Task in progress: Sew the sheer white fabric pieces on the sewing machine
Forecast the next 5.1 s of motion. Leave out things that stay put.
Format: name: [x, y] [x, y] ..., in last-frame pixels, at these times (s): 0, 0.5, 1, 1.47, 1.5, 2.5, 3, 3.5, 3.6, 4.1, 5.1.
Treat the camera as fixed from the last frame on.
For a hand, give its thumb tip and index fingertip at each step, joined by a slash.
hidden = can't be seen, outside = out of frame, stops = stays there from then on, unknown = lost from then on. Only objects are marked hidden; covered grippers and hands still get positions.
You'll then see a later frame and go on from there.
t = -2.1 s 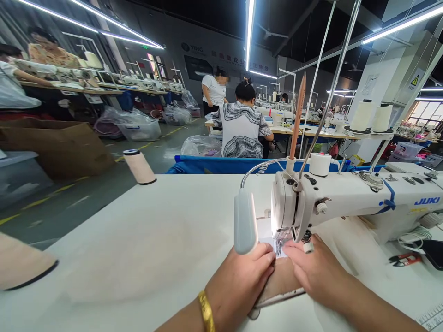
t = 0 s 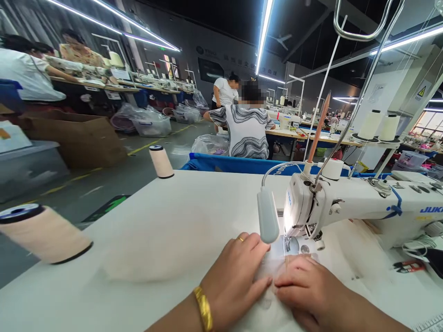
sheer white fabric piece: [271, 275] [285, 278] [293, 275] [292, 277] [292, 277] [293, 281] [293, 283] [303, 314] [298, 305] [295, 278] [294, 274]
left hand: [264, 268]/[264, 267] [268, 255]/[268, 268] [281, 263]/[295, 260] [281, 263]/[298, 265] [281, 263]/[298, 265] [281, 264]/[286, 276] [281, 265]/[292, 272] [293, 297]/[279, 318] [285, 283]/[275, 300] [287, 270]/[283, 288] [282, 280]/[293, 260]
right hand: [290, 302]/[272, 307] [297, 292]/[301, 286] [295, 270]/[298, 280] [297, 271]/[298, 283] [297, 271]/[299, 283] [286, 308]/[306, 281] [298, 271]/[297, 280] [304, 301]/[309, 308] [297, 276]/[302, 280] [291, 276]/[299, 264] [300, 263]/[291, 263]

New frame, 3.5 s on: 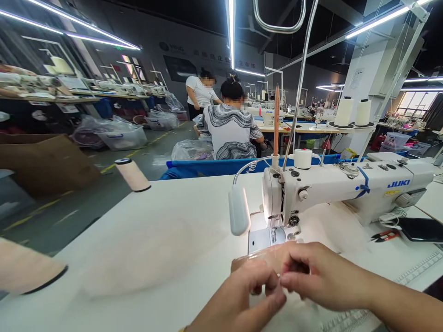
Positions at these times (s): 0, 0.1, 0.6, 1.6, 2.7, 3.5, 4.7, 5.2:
sheer white fabric piece: [285, 295] [283, 288] [281, 266] [281, 263] [283, 251] [282, 251] [279, 261] [278, 260]
left hand: [276, 282]/[264, 302] [270, 271]/[262, 288] [272, 260]/[270, 277] [270, 270]/[279, 250] [270, 254]/[273, 255] [265, 255]/[274, 259] [270, 261]/[275, 274] [268, 257]/[274, 268]
right hand: [285, 284]/[289, 289] [282, 263]/[285, 266] [277, 265]/[284, 252] [286, 251]/[278, 253] [289, 236]/[290, 248] [286, 235]/[290, 250] [277, 293]/[294, 277] [276, 282]/[292, 270]

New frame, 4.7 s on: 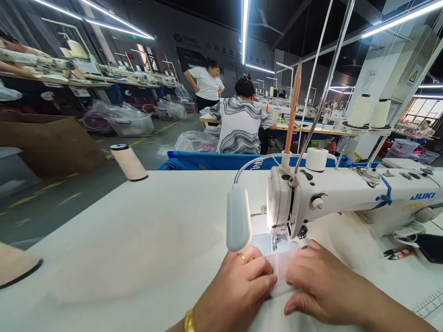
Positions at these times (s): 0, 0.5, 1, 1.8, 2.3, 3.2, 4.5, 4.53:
sheer white fabric piece: [281, 275] [280, 273] [278, 273] [275, 268] [273, 262] [278, 270] [276, 254] [276, 253]
left hand: [270, 275]/[275, 290] [269, 269]/[275, 282] [261, 273]/[275, 283] [264, 254]/[273, 262] [260, 266]/[259, 271] [267, 281]/[276, 289] [266, 254]/[276, 258] [266, 254]/[276, 258]
right hand: [278, 319]/[297, 296] [277, 302]/[295, 287] [277, 301]/[288, 287] [278, 279]/[284, 270] [283, 280]/[281, 275] [285, 272]/[287, 278] [286, 261]/[279, 249] [286, 261]/[279, 250]

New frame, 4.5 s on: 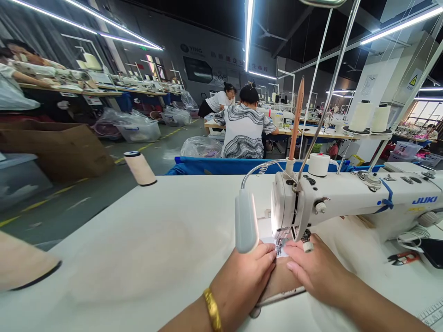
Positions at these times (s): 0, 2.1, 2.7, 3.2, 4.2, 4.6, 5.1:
sheer white fabric piece: [280, 256] [276, 324] [297, 329] [281, 282] [282, 283] stops
left hand: [271, 257]/[281, 261] [257, 311]/[261, 302] [281, 327]/outside [286, 285]/[265, 278] [282, 269]/[272, 283] [283, 268]/[278, 276] [283, 272]/[272, 279]
right hand: [290, 265]/[283, 253] outside outside/[286, 296] [284, 287]/[286, 283] [284, 272]/[287, 277] [285, 274]/[285, 282] [285, 276]/[285, 283]

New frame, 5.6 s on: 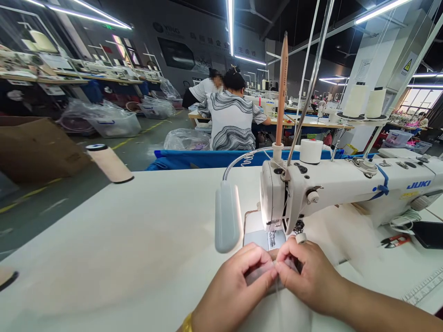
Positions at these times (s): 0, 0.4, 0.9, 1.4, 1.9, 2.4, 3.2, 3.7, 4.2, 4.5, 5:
sheer white fabric piece: [276, 279] [279, 275] [277, 270] [279, 269] [280, 269] [276, 255] [278, 273] [274, 271] [271, 253] [274, 274] [276, 265]
left hand: [275, 264]/[265, 282] [268, 261]/[272, 273] [267, 261]/[275, 266] [265, 262]/[276, 256] [262, 317]/[274, 283] [257, 260]/[266, 260] [255, 285]/[268, 301] [262, 262]/[267, 277] [266, 250]/[269, 269] [257, 273]/[275, 283] [256, 269]/[272, 274]
right hand: [279, 267]/[281, 272] [284, 260]/[279, 261] [285, 255]/[280, 263] [285, 250]/[277, 252] [281, 288]/[277, 268] [289, 250]/[284, 261] [283, 288]/[296, 293] [286, 264]/[291, 274] [286, 247]/[279, 255] [291, 273]/[281, 283] [297, 264]/[285, 273]

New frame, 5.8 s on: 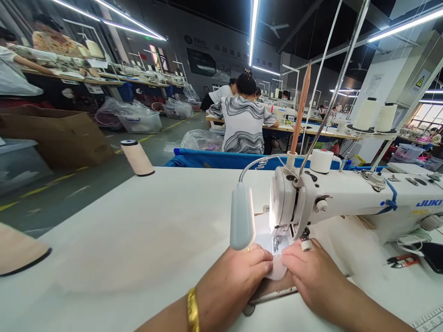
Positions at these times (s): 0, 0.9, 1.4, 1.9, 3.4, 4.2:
sheer white fabric piece: [278, 266] [274, 251] [278, 274] [279, 273] [278, 269] [277, 254]
left hand: [261, 266]/[270, 280] [266, 260]/[270, 251] [268, 289]/[271, 291] [265, 283]/[270, 291] [264, 278]/[273, 293] [262, 258]/[274, 267]
right hand: [298, 270]/[290, 279] [298, 258]/[280, 254] [291, 277]/[286, 284] [294, 275]/[290, 284] [294, 277]/[283, 286] [297, 262]/[283, 261]

